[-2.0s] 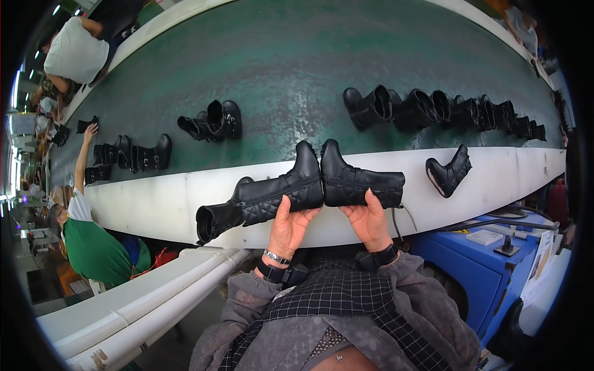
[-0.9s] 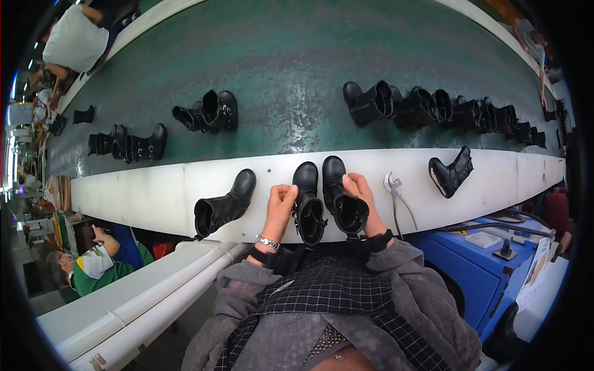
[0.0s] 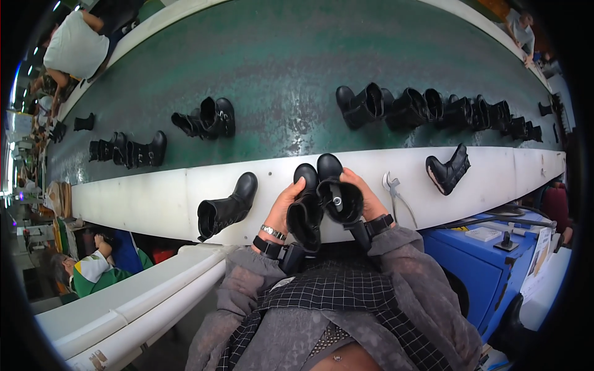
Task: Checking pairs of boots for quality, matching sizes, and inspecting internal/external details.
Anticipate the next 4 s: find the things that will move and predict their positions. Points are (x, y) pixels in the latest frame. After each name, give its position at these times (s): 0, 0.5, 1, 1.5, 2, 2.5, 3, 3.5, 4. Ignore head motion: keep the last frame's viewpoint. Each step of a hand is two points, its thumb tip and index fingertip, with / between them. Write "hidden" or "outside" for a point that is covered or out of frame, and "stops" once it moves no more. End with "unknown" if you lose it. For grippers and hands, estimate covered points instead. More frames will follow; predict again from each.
black quilted buckle boot: (304, 209) (305, 218) (292, 209) (311, 170) (308, 170) (302, 168) (260, 118) (225, 111) (225, 111)
black quilted buckle boot: (337, 192) (333, 219) (342, 195) (355, 171) (351, 168) (349, 163) (296, 106) (261, 111) (261, 111)
black quilted buckle boot: (361, 106) (361, 106) (361, 106) (361, 106) (361, 106) (361, 106) (361, 106) (361, 106) (345, 122)
left hand: (303, 180)/(314, 185) (304, 197)/(322, 194) (280, 187)/(298, 183) (288, 190)/(298, 184) (289, 191)/(298, 186) (285, 193)/(297, 186) (249, 136)/(256, 124) (263, 147)/(270, 144) (256, 219)/(236, 218)
right hand: (339, 175)/(331, 168) (338, 199)/(337, 172) (360, 180)/(345, 180) (367, 186)/(356, 185) (365, 185)/(354, 184) (362, 185)/(350, 184) (307, 123)/(291, 118) (309, 145)/(317, 134) (360, 123)/(350, 122)

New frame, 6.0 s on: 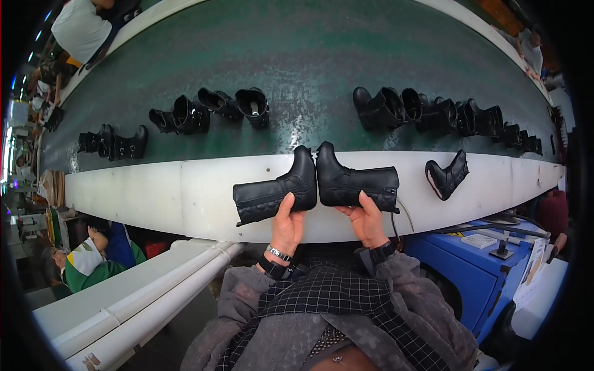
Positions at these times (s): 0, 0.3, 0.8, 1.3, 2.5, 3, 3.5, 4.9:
black quilted buckle boot: (279, 190) (300, 201) (302, 207) (298, 212) (284, 173) (286, 174) (276, 112) (255, 109)
black quilted buckle boot: (353, 182) (330, 195) (327, 203) (323, 210) (329, 168) (331, 169) (305, 110) (292, 101)
black quilted buckle boot: (379, 109) (379, 109) (379, 109) (379, 109) (379, 109) (379, 109) (379, 109) (403, 210)
black quilted buckle boot: (410, 106) (410, 106) (410, 106) (410, 106) (410, 106) (410, 106) (410, 106) (387, 107)
left hand: (288, 195)/(293, 184) (296, 215)/(288, 194) (296, 199)/(288, 184) (296, 191)/(301, 182) (276, 194)/(284, 191) (278, 196)/(286, 192) (257, 117)/(267, 111) (381, 130)/(360, 105)
right hand: (362, 191)/(348, 182) (345, 215)/(341, 193) (331, 194)/(334, 171) (329, 196)/(326, 175) (344, 186)/(337, 184) (344, 188)/(333, 185) (312, 107)/(295, 107) (372, 224)/(386, 199)

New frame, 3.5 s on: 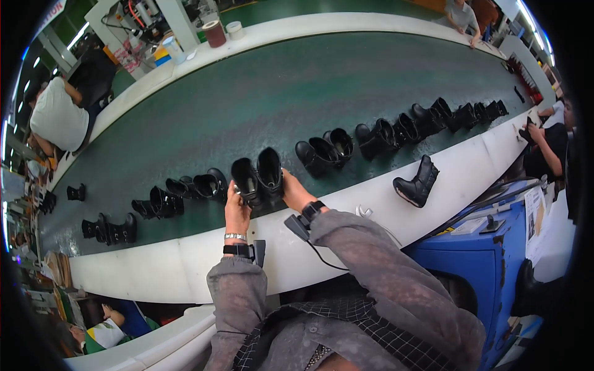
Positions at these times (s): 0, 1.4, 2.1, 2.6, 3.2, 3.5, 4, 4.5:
black quilted buckle boot: (246, 182) (228, 183) stops
black quilted buckle boot: (270, 173) (257, 169) stops
black quilted buckle boot: (315, 156) (367, 235) (426, 237) (437, 243) (432, 205) stops
black quilted buckle boot: (339, 146) (340, 148) (319, 150) stops
black boot with pale unsoled bottom: (417, 183) (417, 183) (416, 184) (412, 199) (385, 238) (370, 242) (381, 241) (418, 249)
left hand: (233, 188)/(241, 180) (345, 168)/(321, 152) (401, 189)/(393, 177) (400, 213)/(403, 195) (378, 230)/(386, 230) (365, 237)/(371, 237) (381, 223)/(383, 209) (348, 218)/(342, 204)
right hand: (277, 169)/(263, 172) (357, 253)/(364, 228) (408, 253)/(413, 237) (421, 255)/(424, 247) (423, 214)/(429, 209) (413, 225)/(418, 220) (403, 241)/(398, 212) (431, 263)/(442, 230)

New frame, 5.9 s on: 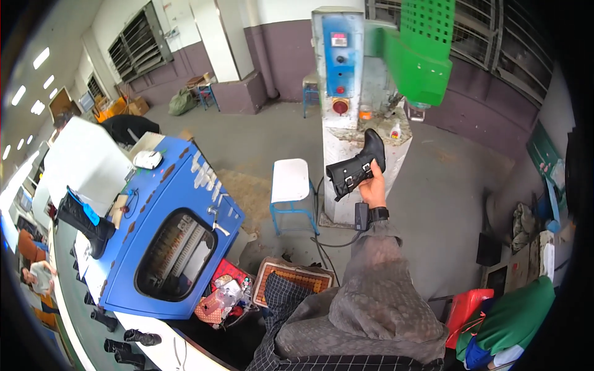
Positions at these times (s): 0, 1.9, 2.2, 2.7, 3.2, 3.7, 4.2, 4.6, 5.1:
black boot with pale unsoled bottom: (358, 167) (390, 143) (390, 142) (393, 142) (394, 142) (393, 138) (391, 129) (377, 151) (173, 323)
left hand: outside (188, 357)/(183, 362) (187, 358)/(183, 363) (190, 356)/(187, 362) (186, 350)/(183, 355) outside outside outside (163, 358)/(144, 346)
right hand: (375, 161)/(369, 157) (403, 141)/(403, 137) (403, 140)/(402, 136) (405, 140)/(402, 138) (406, 140)/(404, 139) (397, 150)/(404, 135) (397, 138)/(406, 123) (389, 148)/(388, 143) (179, 318)/(160, 304)

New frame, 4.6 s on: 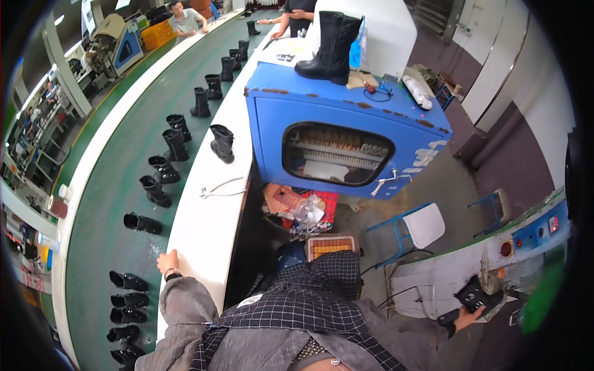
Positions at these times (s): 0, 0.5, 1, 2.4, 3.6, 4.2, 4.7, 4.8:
black boot with pale unsoled bottom: (477, 297) (294, 188) (214, 208) (207, 222) (230, 225) (231, 227) (224, 226) (224, 226)
thin metal pick tool: hidden hidden (361, 78) (196, 199) (211, 203) (221, 214) (214, 211) (211, 211)
left hand: (176, 250)/(167, 255) (241, 190)/(234, 158) (218, 202)/(215, 190) (222, 219)/(208, 218) (246, 223)/(226, 224) (246, 224)/(230, 227) (240, 220)/(224, 225) (240, 220)/(225, 226)
right hand: (482, 307)/(484, 303) (308, 195)/(305, 165) (359, 91)/(366, 86) (203, 188)/(201, 191) (218, 190)/(220, 184) (222, 203)/(226, 208) (218, 201)/(222, 205) (216, 202)/(219, 206)

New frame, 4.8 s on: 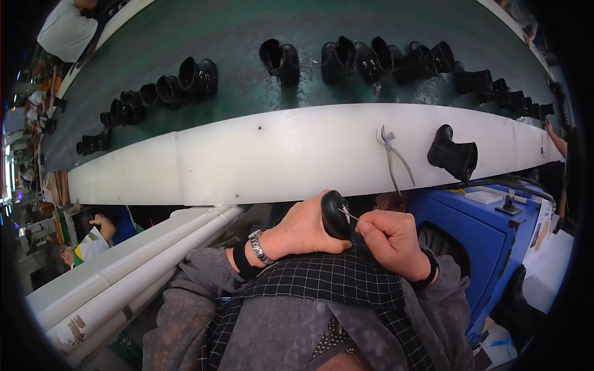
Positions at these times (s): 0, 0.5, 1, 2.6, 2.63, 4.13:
black boot with pale unsoled bottom: (335, 216) (329, 215) (331, 219) (322, 203) (325, 200) (319, 200)
thin metal pick tool: (350, 215) (341, 209) (373, 210) (440, 227) (456, 235) hidden
left hand: (345, 247)/(335, 211) (340, 247)/(335, 220) (339, 249)/(331, 215) (330, 228)/(336, 216) (333, 221)/(337, 206) (329, 168)/(327, 165)
right hand: (365, 225)/(360, 227) (352, 214)/(345, 220) (389, 211)/(387, 218) (442, 241)/(435, 237) (457, 258)/(453, 250) (334, 209)/(336, 185)

